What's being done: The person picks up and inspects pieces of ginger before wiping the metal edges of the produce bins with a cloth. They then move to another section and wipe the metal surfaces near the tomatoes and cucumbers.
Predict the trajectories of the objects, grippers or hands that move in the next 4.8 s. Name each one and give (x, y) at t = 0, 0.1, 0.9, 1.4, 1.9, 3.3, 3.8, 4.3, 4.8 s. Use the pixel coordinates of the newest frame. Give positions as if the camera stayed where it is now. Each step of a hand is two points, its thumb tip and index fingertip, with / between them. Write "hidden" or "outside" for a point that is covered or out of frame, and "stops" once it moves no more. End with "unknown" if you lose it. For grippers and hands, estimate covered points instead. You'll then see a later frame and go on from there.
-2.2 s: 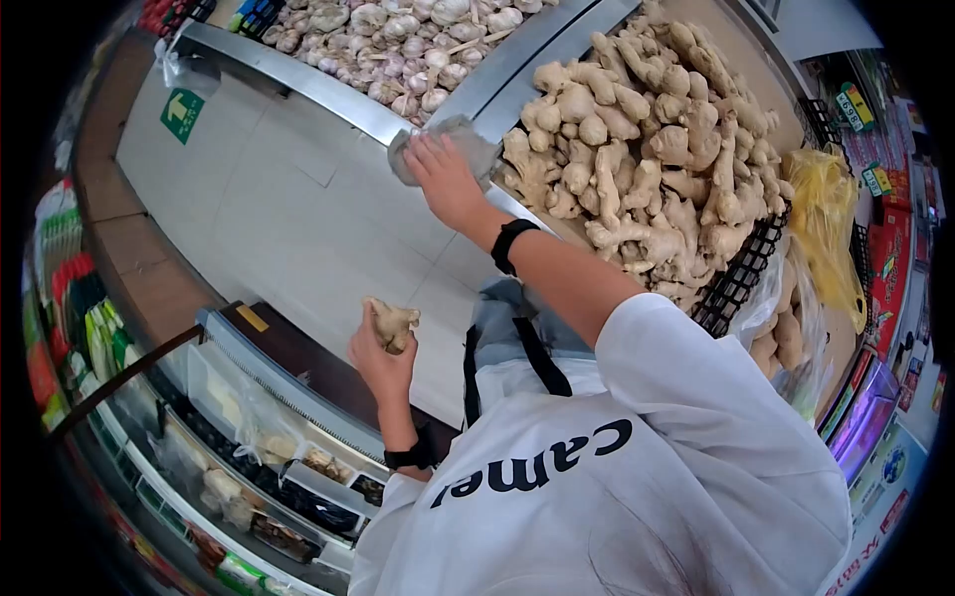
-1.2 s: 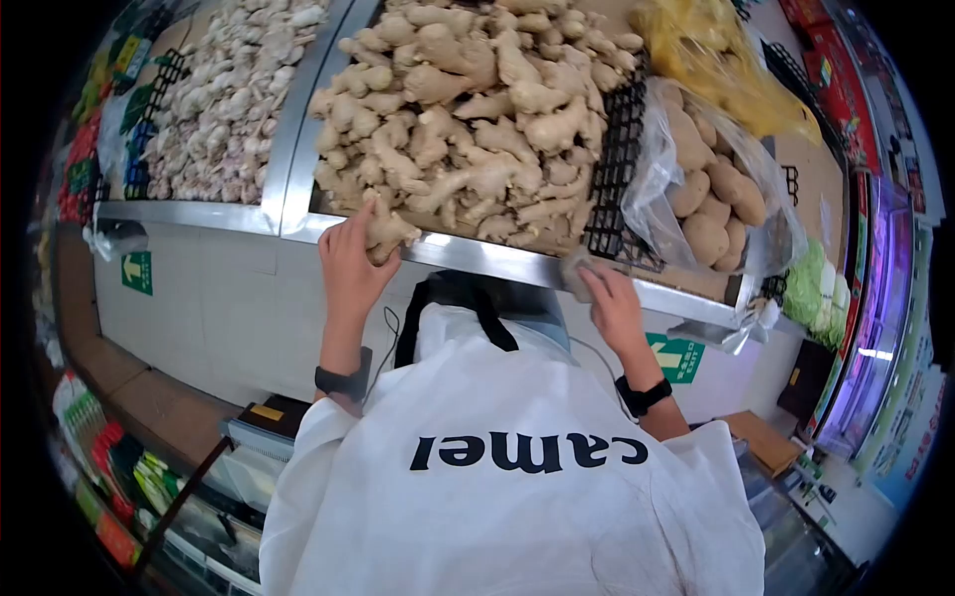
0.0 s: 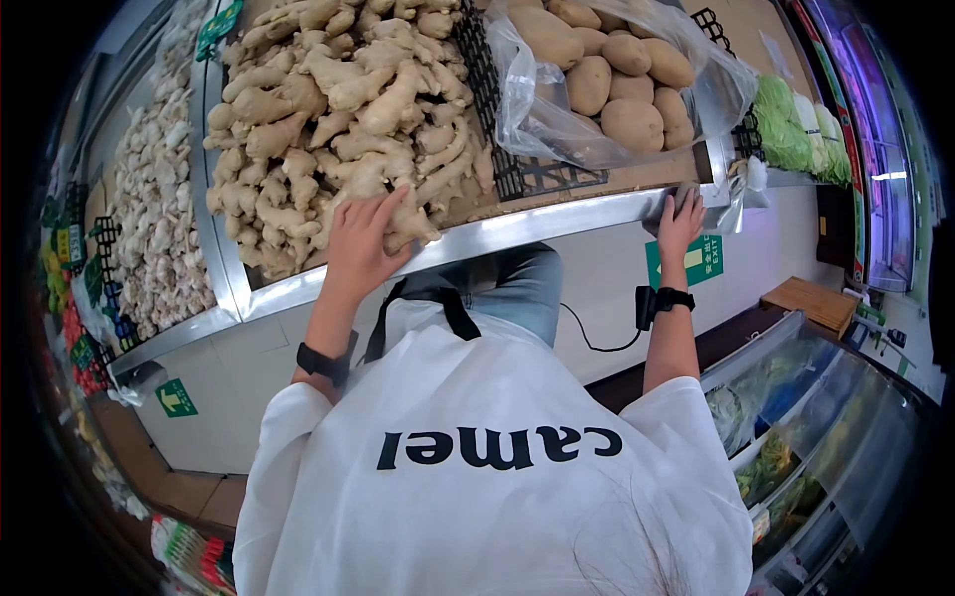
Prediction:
knobby piece of ginger: (406, 219) (416, 218) (423, 224) (510, 243) (577, 269) (589, 206) stops
left hand: (402, 244)/(405, 183) (412, 242)/(417, 182) (419, 244)/(427, 188) (489, 257)/(530, 209) (555, 268)/(604, 247) (443, 176)/(449, 160) (448, 186)/(448, 164) (447, 195)/(453, 165) (449, 186)/(454, 164)
right hand: (666, 194)/(689, 186) (666, 194)/(684, 182) (659, 188)/(679, 177) (543, 258)/(559, 225) (562, 284)/(606, 232) (573, 240)/(613, 227) (598, 258)/(629, 241) (588, 256)/(600, 238) (455, 168)/(492, 153)

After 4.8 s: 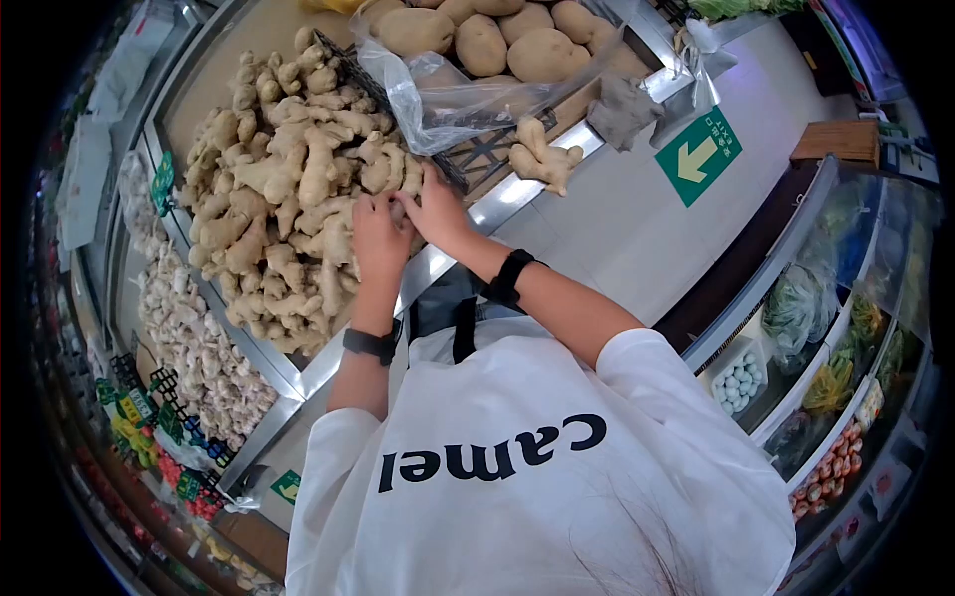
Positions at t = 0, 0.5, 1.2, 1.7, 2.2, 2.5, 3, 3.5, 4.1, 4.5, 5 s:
grey cleaning cloth: (622, 112) (622, 112) (622, 112) (622, 112) (622, 112) (622, 112) (622, 112) (622, 112) (622, 112) (622, 112) (574, 125)
knobby piece of ginger: (542, 158) (542, 158) (542, 158) (542, 158) (537, 149) (538, 158) (446, 248) (391, 209) (372, 220) (393, 227) (393, 227)
left hand: (401, 211)/(394, 191) (373, 190)/(357, 166) (362, 172)/(351, 161) (392, 183)/(371, 157) (416, 217)/(405, 181) (432, 223)/(422, 183) (388, 249)/(377, 207) (364, 249)/(340, 203) (362, 253)/(337, 201) (381, 251)/(365, 207) (491, 247)/(514, 216)
right hand: (397, 193)/(426, 160) (399, 198)/(420, 167) (397, 182)/(409, 135) (408, 191)/(408, 146) (530, 167)/(555, 132) (529, 183)/(555, 148) (446, 283)/(463, 242) (399, 223)/(400, 196) (386, 241)/(386, 211) (528, 156)/(531, 146) (563, 139)/(574, 117)

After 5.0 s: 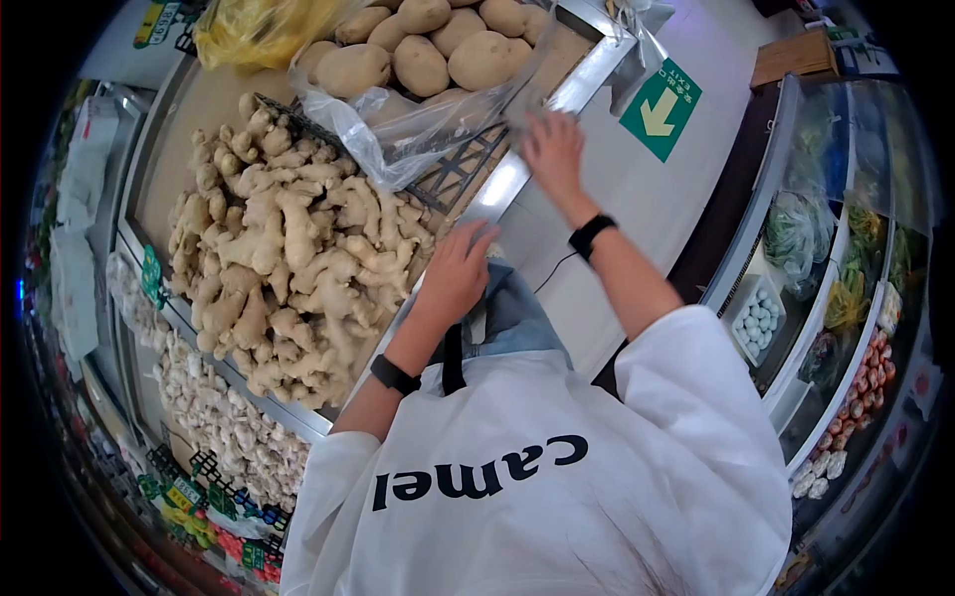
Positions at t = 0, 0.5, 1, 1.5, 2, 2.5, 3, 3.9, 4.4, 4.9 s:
grey cleaning cloth: (531, 119) (503, 136) (508, 168) (506, 180) (518, 158) (494, 203) (449, 285) (496, 243) (559, 153) (570, 219)
left hand: (482, 262)/(496, 227) (522, 183)/(528, 138) (518, 199)/(515, 151) (514, 228)/(505, 189) (520, 216)/(516, 178) (508, 276)/(499, 232) (452, 354)/(449, 315) (484, 297)/(497, 252) (544, 211)/(559, 164) (555, 243)/(556, 214)
right hand: (524, 136)/(529, 112) (526, 166)/(519, 141) (532, 187)/(508, 170) (520, 208)/(515, 188) (522, 178)/(524, 170) (489, 231)/(491, 214) (438, 318)/(439, 302) (479, 258)/(512, 231) (543, 170)/(573, 147) (566, 232)/(584, 207)

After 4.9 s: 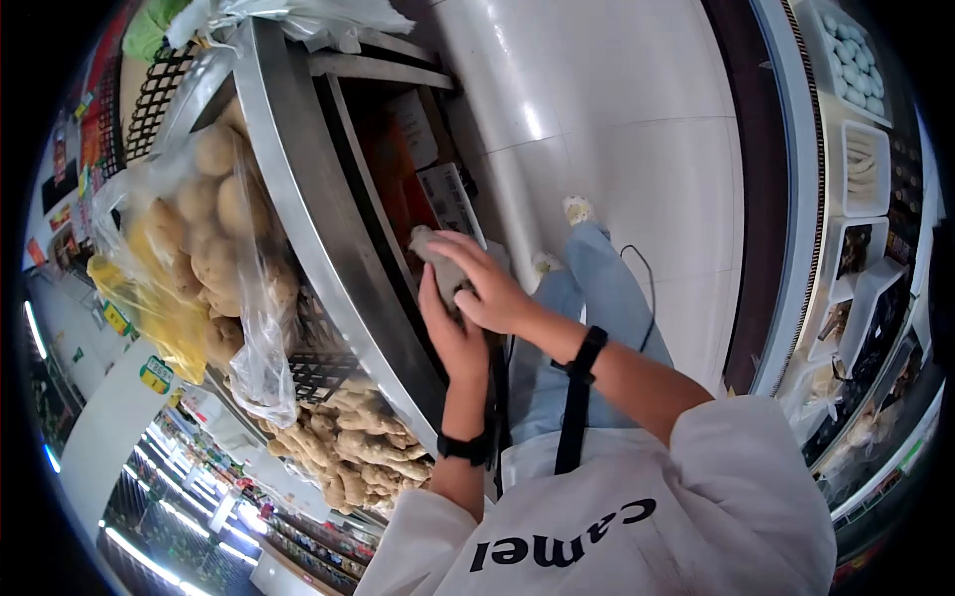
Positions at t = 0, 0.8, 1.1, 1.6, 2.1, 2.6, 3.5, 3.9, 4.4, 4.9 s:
grey cleaning cloth: (440, 261) (386, 283) (355, 202) (359, 216) (395, 289) (387, 251) (366, 211) (322, 95) (339, 146) (344, 145)
left hand: (464, 290)/(428, 264) (477, 312)/(461, 307) (445, 248)/(423, 236) (446, 254)/(418, 246) (486, 301)/(471, 293) (444, 277)/(408, 274) (485, 233)/(464, 222) (412, 128)/(382, 121) (459, 183)/(440, 175) (433, 149)/(426, 159)
right hand: (451, 279)/(434, 236) (394, 296)/(381, 275) (363, 229)/(350, 199) (368, 237)/(353, 214) (419, 306)/(385, 285) (389, 281)/(366, 254) (383, 218)/(346, 202) (337, 103)/(310, 83) (351, 150)/(319, 132) (357, 154)/(330, 135)

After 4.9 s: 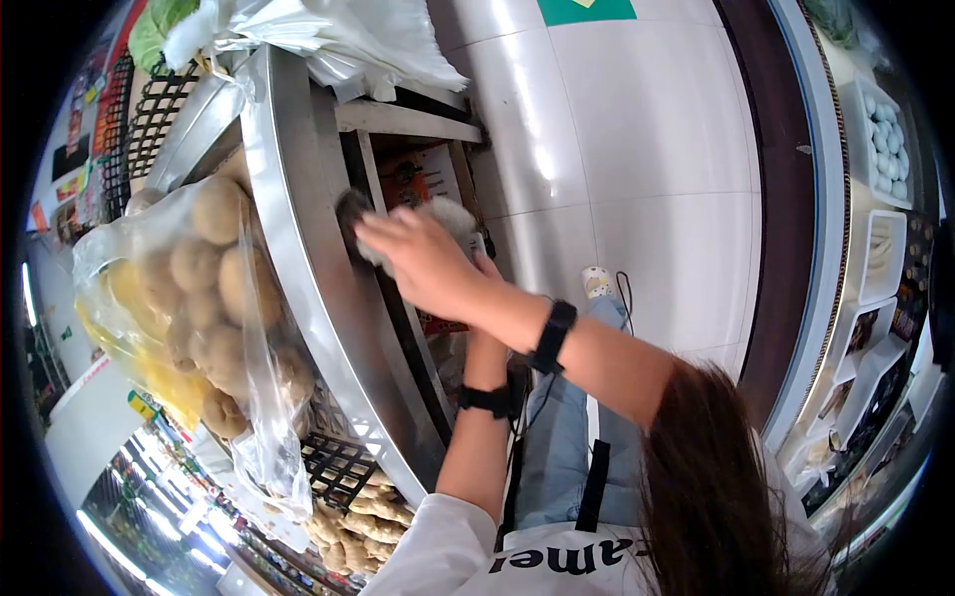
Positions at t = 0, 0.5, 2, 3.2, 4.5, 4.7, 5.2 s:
grey cleaning cloth: (376, 228) (322, 214) (386, 175) (390, 175) (378, 135) (377, 143) (377, 153)
left hand: (478, 242)/(465, 246) (453, 273)/(421, 260) (457, 221)/(411, 207) (463, 216)/(436, 204) (442, 176)/(418, 162) (442, 188)/(422, 178) (449, 200)/(426, 186)
right hand: (394, 249)/(362, 220) (330, 231)/(307, 173) (388, 190)/(375, 166) (395, 185)/(383, 171) (382, 146)/(370, 135) (384, 161)/(372, 151) (383, 175)/(375, 158)

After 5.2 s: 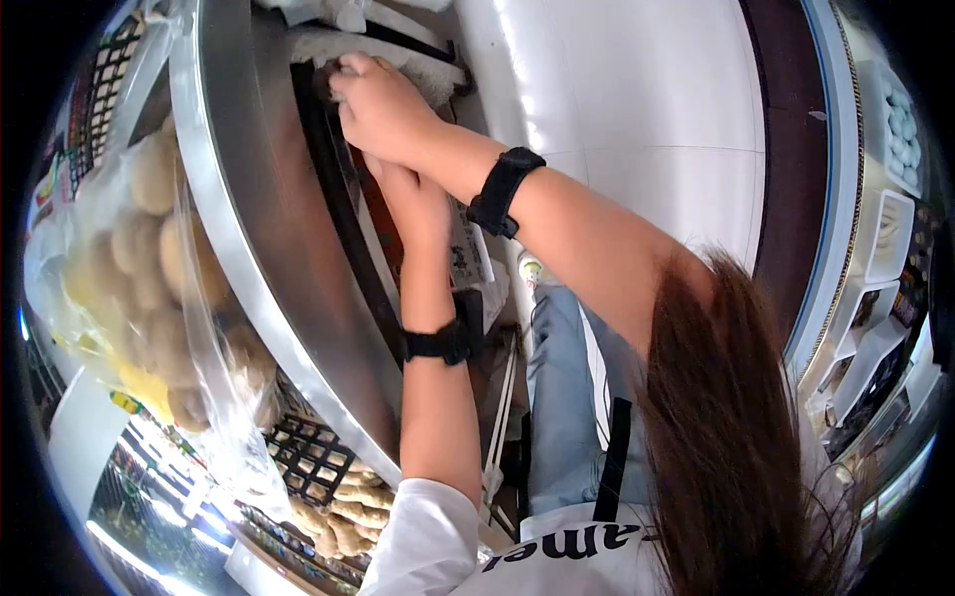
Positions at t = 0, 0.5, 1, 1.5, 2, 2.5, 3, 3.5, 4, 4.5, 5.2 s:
grey cleaning cloth: (337, 83) (433, 294) (420, 298) (473, 418) (461, 424) (485, 445) (472, 444) (493, 467) (489, 473) (492, 491) (483, 490)
left hand: (426, 134)/(398, 118) (512, 318)/(494, 310) (490, 321)/(465, 310) (529, 412)/(511, 406) (496, 429)/(472, 423) (528, 433)/(513, 429) (506, 460)/(483, 452) (524, 453)/(514, 447) (515, 470)/(492, 472) (517, 474)/(500, 474) (510, 492)/(482, 494)
right hand: (345, 109)/(335, 91) (419, 340)/(409, 315) (420, 338)/(411, 327) (479, 459)/(472, 453) (469, 441)/(459, 435) (501, 483)/(486, 481) (475, 457)/(468, 456) (504, 495)/(498, 493) (493, 492)/(485, 484) (501, 518)/(494, 515) (485, 507)/(477, 503)

